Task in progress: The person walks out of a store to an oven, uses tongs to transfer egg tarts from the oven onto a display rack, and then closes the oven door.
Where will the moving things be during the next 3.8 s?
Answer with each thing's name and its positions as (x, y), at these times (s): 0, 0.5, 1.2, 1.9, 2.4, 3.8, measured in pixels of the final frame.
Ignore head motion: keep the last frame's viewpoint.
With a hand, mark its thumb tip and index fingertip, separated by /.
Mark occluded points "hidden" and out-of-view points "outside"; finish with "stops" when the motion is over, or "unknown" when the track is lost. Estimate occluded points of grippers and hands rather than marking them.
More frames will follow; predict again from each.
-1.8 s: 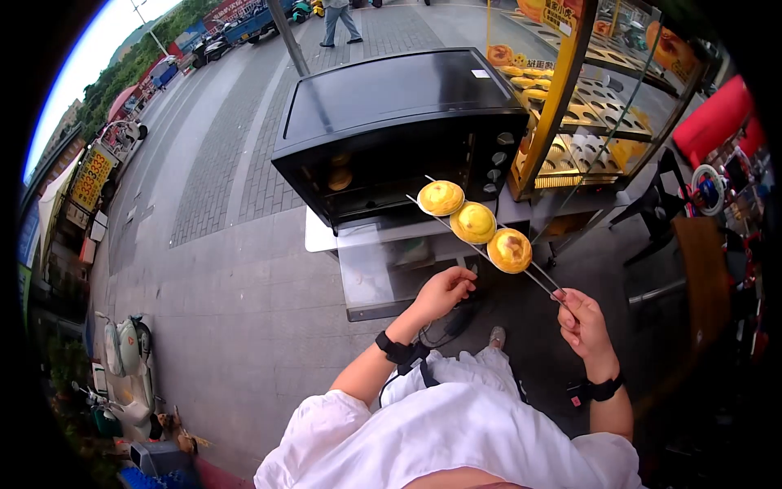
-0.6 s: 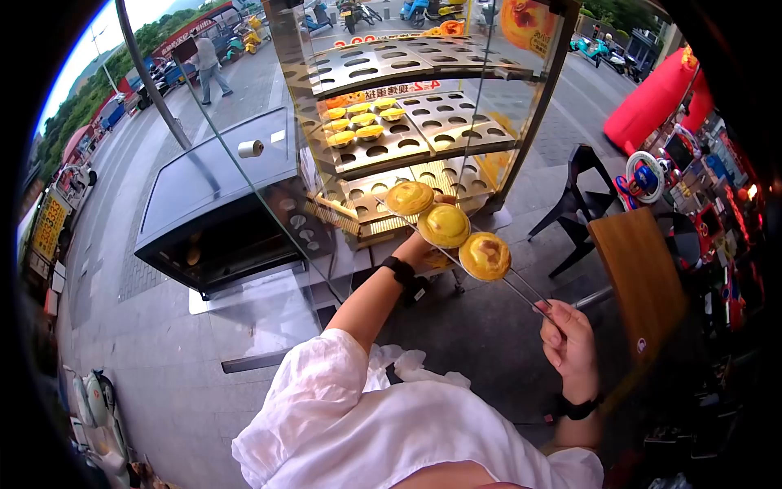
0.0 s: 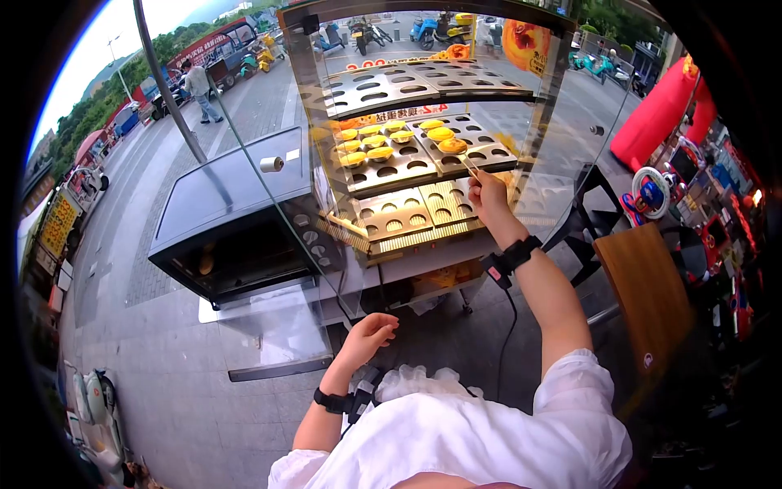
metal wire tongs: (463, 160) (460, 154) (479, 159) (492, 149) (464, 137) (226, 295)
egg tart: (452, 145) (444, 139) (450, 142) (466, 128) (444, 119) hidden
left hand: (390, 328)/(396, 322) (373, 335)/(379, 330) (383, 332)/(389, 327) (374, 336)/(380, 332) (355, 342)/(361, 337) (234, 367)/(241, 363)
right hand: (479, 172)/(472, 172) (482, 166)/(476, 168) (511, 171)/(504, 174) (514, 165)/(508, 166) (478, 139)/(473, 143) (254, 303)/(250, 307)

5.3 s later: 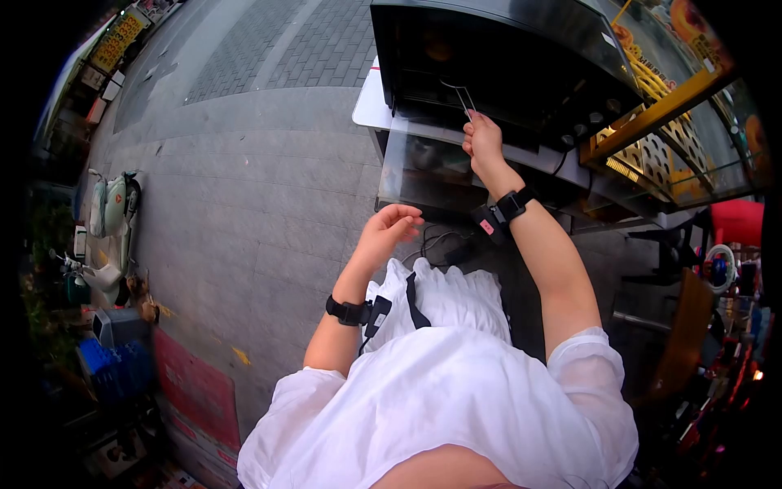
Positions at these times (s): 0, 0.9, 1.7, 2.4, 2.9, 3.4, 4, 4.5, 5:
metal wire tongs: (457, 90) (464, 76) (623, 226) (697, 313) (718, 261) (728, 226) (719, 165) (724, 178) (730, 191)
egg tart: hidden hidden (591, 136) (714, 241) (734, 198) (739, 179) (716, 135) stops
egg tart: hidden hidden (606, 173) (713, 272) (729, 222) (734, 193) (714, 142) (721, 152) (727, 158)
egg tart: hidden hidden (623, 211) (717, 303) (726, 250) (731, 214) (716, 153) (722, 163) (727, 167)
glass cabinet door with knob: (684, 147) (684, 147) (710, 152) (721, 130) stops
glass cabinet door with knob: (708, 171) (708, 171) (708, 171) (720, 169) (715, 165) (740, 215) (746, 224) stops
left hand: (411, 218)/(418, 212) (389, 230)/(396, 225) (601, 243)/(604, 240) (674, 199)/(670, 172) (678, 198)/(677, 182) (684, 234)/(685, 230) (657, 216)/(658, 211) (653, 218)/(655, 214) (654, 221)/(655, 218)
right hand: (475, 113)/(465, 111) (477, 90)/(467, 86) (658, 269)/(643, 267) (711, 349)/(704, 344) (722, 302)/(716, 293) (730, 264)/(725, 254) (723, 181)/(720, 179) (729, 203)/(725, 199) (733, 218)/(731, 216)

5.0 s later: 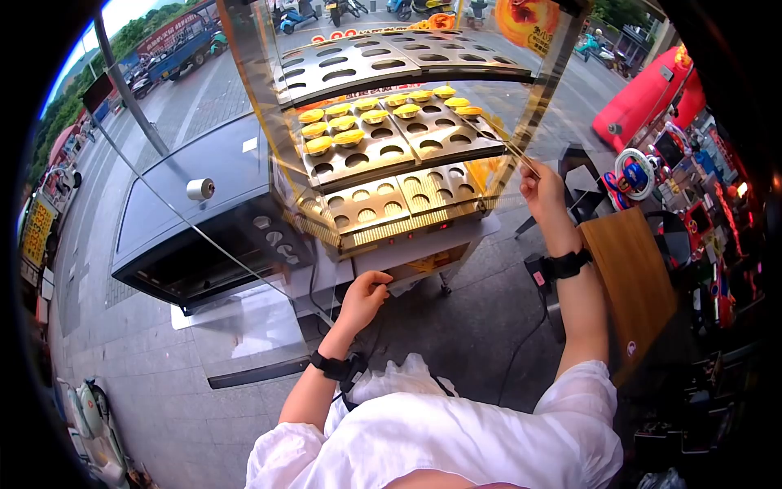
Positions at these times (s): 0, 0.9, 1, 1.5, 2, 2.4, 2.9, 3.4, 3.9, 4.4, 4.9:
metal wire tongs: (497, 134) (488, 148) (494, 155) (393, 312) (223, 303) hidden hidden hidden hidden hidden hidden
egg tart: (468, 111) (430, 109) stops
left hand: (383, 287)/(389, 280) (370, 304)/(376, 297) (368, 310)/(373, 303) (316, 353)/(320, 347) (213, 386)/(218, 378) (189, 395)/(192, 389) (195, 399)/(198, 395) stops
right hand: (531, 160)/(524, 162) (531, 182)/(521, 180) (544, 203)/(533, 197) (453, 369)/(435, 366) (239, 314)/(236, 313) (228, 258)/(223, 258) (230, 254)/(228, 254) (220, 262)/(217, 265) (216, 259)/(214, 261) (214, 260)/(213, 262) (210, 271)/(207, 274)

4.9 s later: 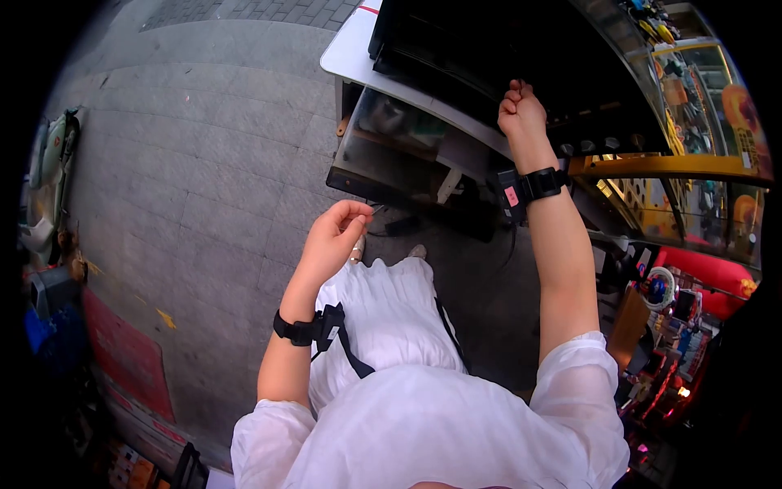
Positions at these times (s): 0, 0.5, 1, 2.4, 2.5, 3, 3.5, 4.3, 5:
metal wire tongs: hidden hidden (565, 149) (701, 281) (703, 269) (708, 266) (707, 254) (618, 251) hidden
egg tart: hidden hidden (527, 50) (692, 198) (689, 190) (691, 182) (682, 171) stops
egg tart: hidden hidden (562, 95) (714, 259) (712, 248) (717, 240) (716, 231) hidden hidden
glass cabinet door with knob: hidden hidden hidden (715, 245) (717, 251) (725, 277) (718, 290) hidden hidden
left hand: (363, 218)/(369, 212) (350, 222)/(357, 215) (466, 223)/(471, 218) (663, 228)/(665, 215) (665, 233)/(665, 224) (664, 270)/(665, 268) (654, 290)/(658, 286) (587, 281)/(584, 275) (377, 234)/(382, 226)
right hand: (528, 84)/(520, 81) (526, 76)/(517, 71) (575, 219)/(566, 211) (689, 313)/(688, 304) (691, 300)/(689, 293) (700, 291)/(698, 287) (702, 279)/(700, 272) (635, 304)/(627, 299) (486, 38)/(479, 41)

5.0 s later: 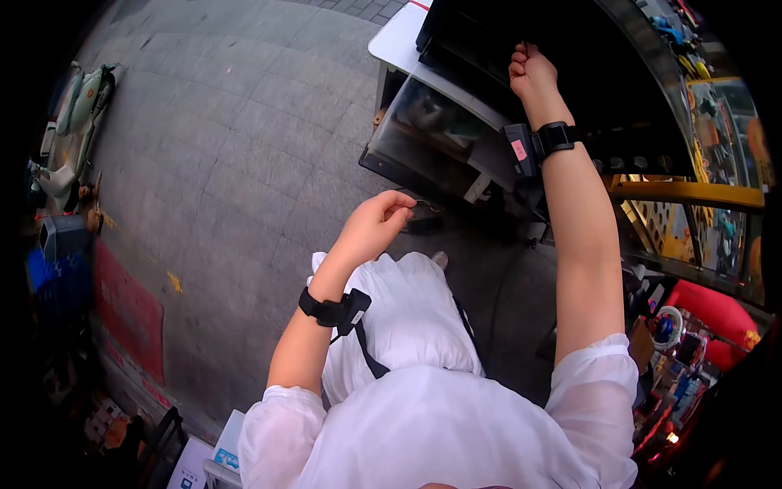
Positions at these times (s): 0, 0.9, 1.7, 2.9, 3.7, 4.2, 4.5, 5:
metal wire tongs: hidden (535, 72) (566, 98) (583, 116) (629, 367) (673, 365) (688, 351) (710, 328)
egg tart: hidden hidden hidden (575, 49) (614, 264) (696, 283) (710, 271) (724, 269)
egg tart: hidden hidden hidden (576, 66) (618, 308) (685, 315) (700, 299) (718, 285)
egg tart: hidden hidden (567, 63) (571, 94) (609, 338) (666, 338) (679, 316) (702, 292)
glass cabinet door with knob: hidden hidden hidden hidden (744, 281) (756, 255) stops
glass cabinet door with knob: hidden hidden hidden hidden (735, 304) (723, 278) (737, 309) (729, 351)
left hand: (404, 212)/(410, 205) (422, 200)/(429, 196) (416, 206)/(423, 202) (448, 210)/(455, 207) (626, 310)/(632, 298) (660, 249)/(668, 229) (675, 281)/(681, 274) (648, 325)/(651, 318)
right hand: (530, 44)/(523, 45) (541, 77)/(536, 72) (571, 140)/(564, 131) (587, 164)/(577, 154) (643, 399)/(635, 397) (662, 407)/(660, 400) (675, 391)/(674, 383) (697, 358)/(696, 349)

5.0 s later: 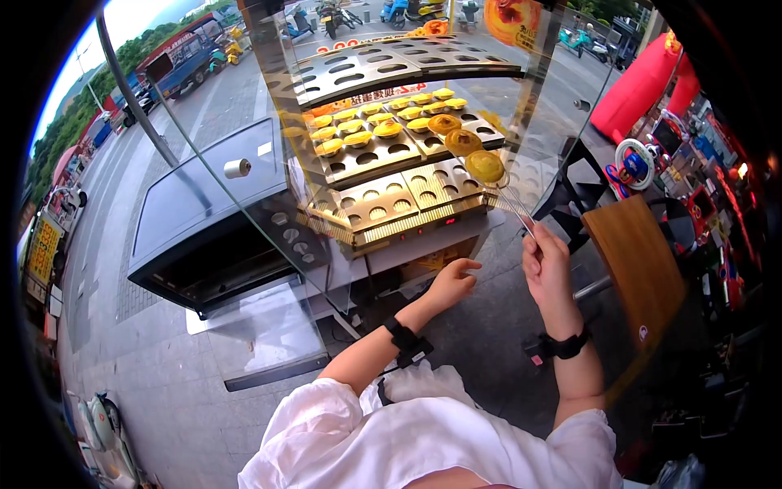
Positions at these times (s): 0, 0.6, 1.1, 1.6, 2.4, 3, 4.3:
metal wire tongs: (499, 185) (506, 155) (504, 142) (504, 164) (474, 283) (427, 254) hidden
egg tart: (462, 142) (466, 127) (470, 113) (474, 114) (474, 114) (474, 114) hidden
egg tart: (484, 166) (486, 140) (485, 124) (466, 133) (465, 132) (465, 132) hidden
glass cabinet door with knob: (240, 180) (240, 180) (240, 180) (240, 180) (343, 151) (359, 146) (359, 146)
glass cabinet door with knob: (550, 134) (550, 134) (550, 134) (550, 134) (550, 134) (491, 109) hidden
left hand: (475, 280)/(479, 266) (416, 300)/(421, 291) (411, 308)/(416, 300) (365, 317)/(371, 321) (389, 292)/(388, 288) (450, 202)/(451, 187) (268, 384)/(263, 376)
right hand: (541, 224)/(525, 223) (548, 187)/(537, 188) (527, 159)/(524, 167) (549, 198)/(536, 197) (521, 308)/(511, 303) (448, 289)/(452, 280) (351, 360)/(348, 359)

